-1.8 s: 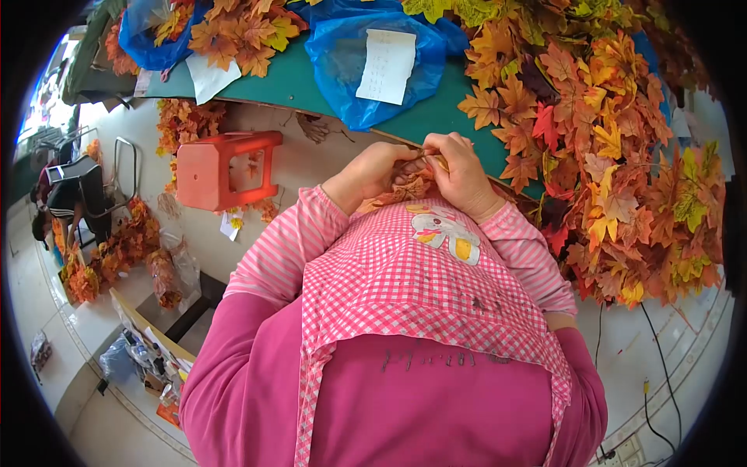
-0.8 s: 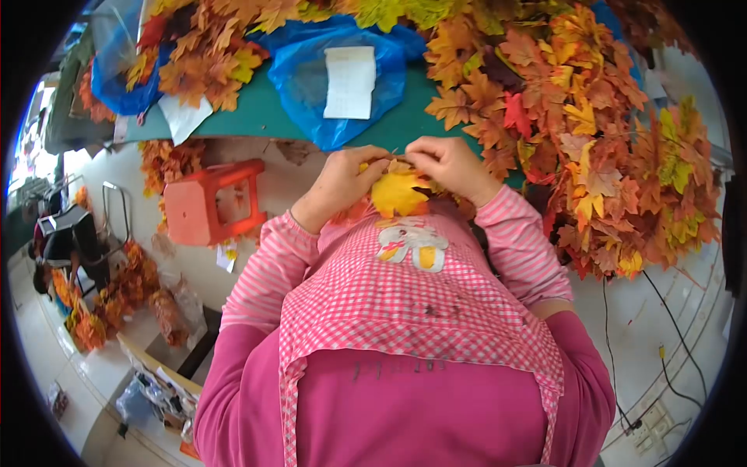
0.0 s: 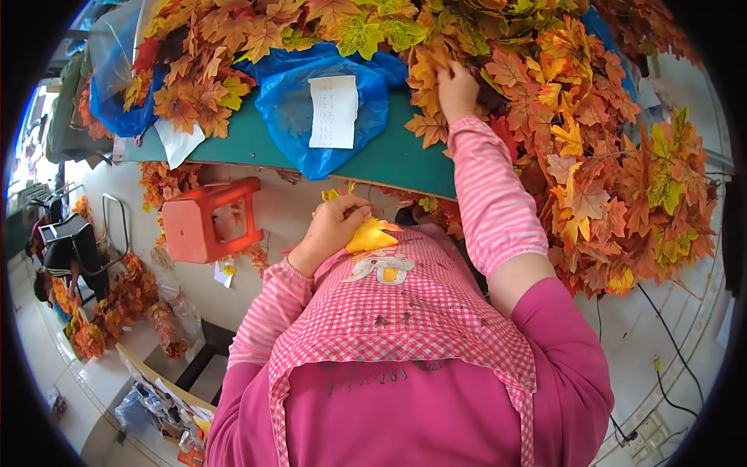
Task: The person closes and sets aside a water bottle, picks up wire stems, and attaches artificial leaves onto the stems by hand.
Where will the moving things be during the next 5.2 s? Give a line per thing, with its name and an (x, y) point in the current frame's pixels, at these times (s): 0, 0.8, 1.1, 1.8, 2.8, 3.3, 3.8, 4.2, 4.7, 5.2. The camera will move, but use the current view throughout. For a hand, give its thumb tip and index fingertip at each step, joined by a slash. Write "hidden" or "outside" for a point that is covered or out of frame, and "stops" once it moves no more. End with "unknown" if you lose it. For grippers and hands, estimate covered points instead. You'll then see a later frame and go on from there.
wire stem garland with autumn leaves: (364, 228) (375, 226) (369, 228) (367, 227) (369, 235) (343, 228) (355, 237) (352, 239) (324, 225) (328, 199)
small orange maple leaf: (437, 61) (386, 161) (362, 170) (377, 208) (375, 216) (331, 180) hidden hidden hidden hidden
salmon maple leaf sprig: (507, 68) (507, 68) (507, 68) (507, 68) (507, 68) (507, 68) (507, 68) (507, 68) (507, 70) (407, 146)
left hand: (366, 211)/(366, 208) (384, 203)/(384, 195) (378, 204)/(380, 196) (355, 199)/(357, 194) (359, 208)/(360, 204) (329, 209)/(331, 207) (358, 222)/(360, 222) (376, 213)/(378, 221) (377, 213)/(374, 212) (385, 198)/(388, 190)
right hand: (436, 65)/(445, 64) (395, 172)/(400, 145) (377, 179)/(372, 175) (378, 191)/(375, 188) (372, 201)/(368, 195) (382, 190)/(378, 202) (373, 222)/(377, 227) (440, 153)/(443, 158) (524, 88)/(529, 87) (439, 150)/(440, 145)

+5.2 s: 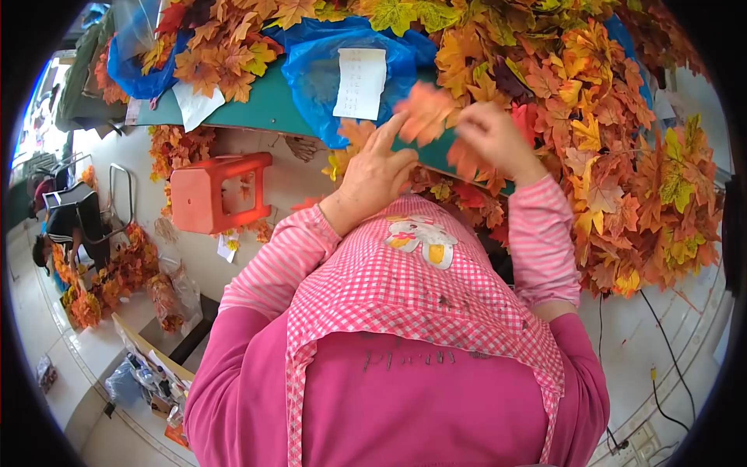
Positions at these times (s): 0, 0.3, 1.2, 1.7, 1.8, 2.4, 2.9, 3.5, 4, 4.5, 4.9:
wire stem garland with autumn leaves: (353, 161) (384, 190) (381, 194) (385, 195) (380, 190) (378, 180) (406, 192) (408, 189) (398, 191) (395, 188) (391, 193)
salmon maple leaf sprig: (434, 119) (432, 166) (403, 179) (398, 177) (401, 179) hidden hidden hidden hidden hidden hidden
dark purple and red leaf sprig: hidden hidden hidden hidden hidden hidden (519, 91) (528, 100) (470, 159) (440, 178) (427, 179)
left hand: (410, 165)/(414, 158) (405, 161)/(406, 160) (382, 142)/(386, 149) (387, 143)/(391, 148) (384, 140)/(391, 144) (390, 164)/(396, 154) (410, 165)/(415, 160) (409, 165)/(411, 160) (403, 157)/(404, 158) (399, 154)/(399, 154) (396, 159)/(397, 159)
right hand: (467, 124)/(467, 120) (435, 131)/(431, 129) (402, 153)/(402, 149) (399, 145)/(402, 140) (404, 139)/(404, 135) (431, 155)/(423, 144) (528, 105)/(533, 105) (556, 102)/(555, 100) (464, 127)/(461, 123) (423, 149)/(420, 143) (415, 154)/(411, 149)

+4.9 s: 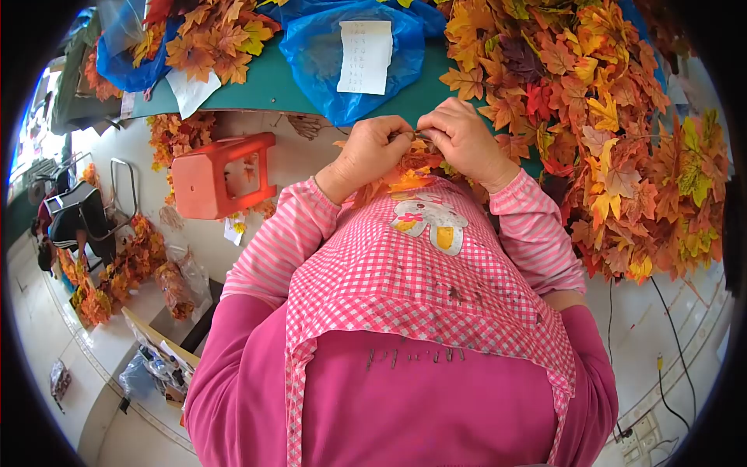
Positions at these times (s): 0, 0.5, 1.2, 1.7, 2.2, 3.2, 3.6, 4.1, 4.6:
wire stem garland with autumn leaves: (403, 173) (383, 167) (391, 152) (404, 171) (404, 159) (408, 159) (400, 161) (399, 157) (384, 145)
yellow-green maple leaf: hidden hidden hidden hidden hidden outside outside outside (441, 158)
left hand: (408, 136)/(408, 136) (393, 126)/(402, 142) (381, 137)/(383, 134) (404, 143)/(405, 137) (410, 123)/(414, 127) (405, 142)/(404, 140) (397, 152)/(396, 150) (411, 149)/(413, 141) (416, 154)/(417, 145)
right hand: (428, 131)/(424, 126) (411, 139)/(406, 125) (440, 137)/(430, 139) (441, 138)/(435, 132) (439, 151)/(433, 144) outside outside outside (423, 127)/(421, 121)

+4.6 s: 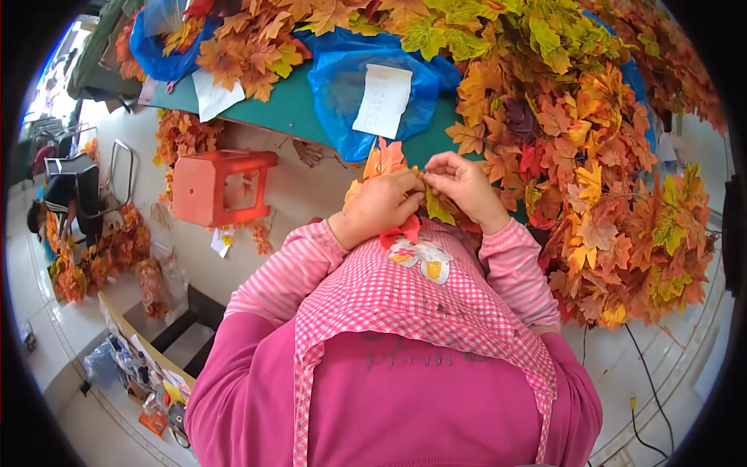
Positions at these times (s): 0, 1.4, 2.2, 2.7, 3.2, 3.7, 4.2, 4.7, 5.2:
wire stem garland with autumn leaves: (391, 187) (392, 203) (392, 206) (387, 213) (383, 197) (369, 196) (392, 225) (391, 210) (419, 202)
yellow-green maple leaf: (439, 204) (436, 200) (427, 206) (417, 213) (395, 145) (360, 145) (401, 200) (410, 183) (430, 175)
left hand: (418, 199)/(420, 191) (407, 189)/(408, 180) (406, 195)/(408, 187) (397, 200)/(398, 200) (377, 184)/(383, 184) (354, 187)/(348, 174) (390, 200)/(398, 191) (398, 173)/(403, 151) (432, 186)/(431, 182)
right hand: (427, 175)/(426, 170) (430, 177)/(425, 175) (422, 186)/(420, 181) (410, 198)/(407, 194) (437, 145)/(440, 145) (417, 177)/(409, 182) (413, 190)/(408, 183) (430, 207)/(423, 206) (458, 186)/(448, 182)

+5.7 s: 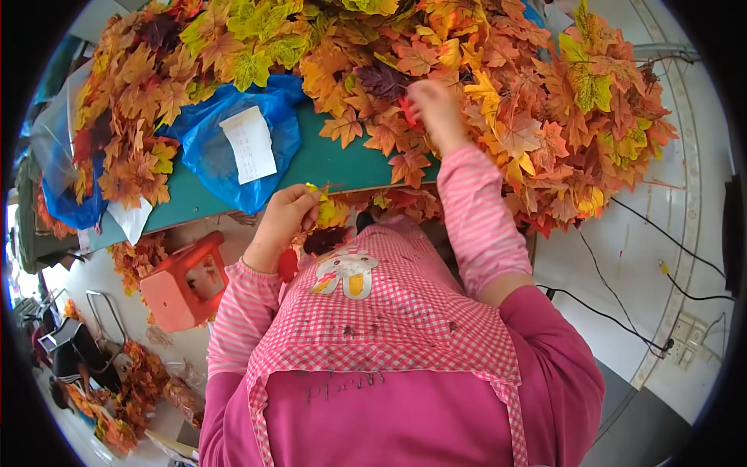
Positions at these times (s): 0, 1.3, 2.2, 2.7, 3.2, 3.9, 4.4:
wire stem garland with autumn leaves: (321, 228) (288, 236) (296, 230) (296, 229) (298, 241) (283, 257) (188, 284)
yellow-green maple leaf: (327, 210) (287, 202) (295, 219) (295, 224) hidden hidden hidden
large orange maple leaf: hidden (460, 46) (391, 202) (400, 200) (329, 239) (299, 259) (169, 267)
left hand: (316, 192)/(316, 205) (272, 191)/(283, 193) (286, 197)/(296, 196) (293, 202)/(302, 203) (299, 227)/(305, 228) (283, 250)/(288, 250) (166, 287)/(169, 284)
right hand: (411, 96)/(410, 96) (479, 58)/(476, 55) (364, 172)/(365, 172) (385, 177)/(384, 176) (316, 223)/(315, 220) (287, 246)/(286, 243) (342, 256)/(345, 253)

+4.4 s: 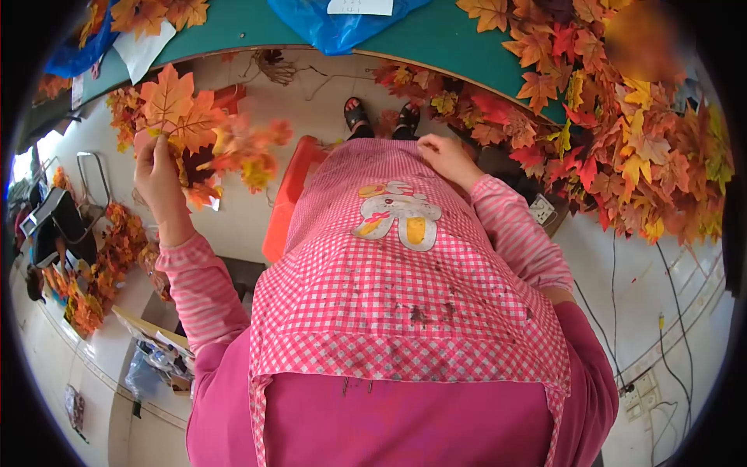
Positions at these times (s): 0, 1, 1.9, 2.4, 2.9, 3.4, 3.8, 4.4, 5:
wire stem garland with autumn leaves: (198, 134) (330, 185) (332, 185) (327, 182) (329, 171) (347, 143) (372, 160) (370, 196) (371, 143)
large orange maple leaf: (177, 107) (356, 175) (357, 180) (349, 175) (338, 165) (348, 134) (374, 131) hidden hidden
orange-red leaf sprig: hidden (383, 124) (383, 124) (335, 117) outside hidden hidden hidden hidden
orange maple leaf: hidden hidden hidden hidden hidden (553, 41) (484, 120) (447, 188) (411, 152)
left hand: (165, 136)/(170, 133) (352, 193)/(349, 192) (351, 197)/(348, 195) (345, 195)/(345, 193) (329, 181)/(330, 182) (332, 159)/(334, 155) (351, 174)/(361, 155) (351, 199)/(339, 150) (371, 149)/(371, 134)
right hand: (418, 148)/(419, 145) (420, 126)/(420, 127) (390, 118)/(388, 116) (361, 128)/(358, 125) (619, 34)/(602, 25) (552, 46)/(540, 46) (494, 101)/(483, 101) (413, 166)/(401, 166) (395, 101)/(392, 115)

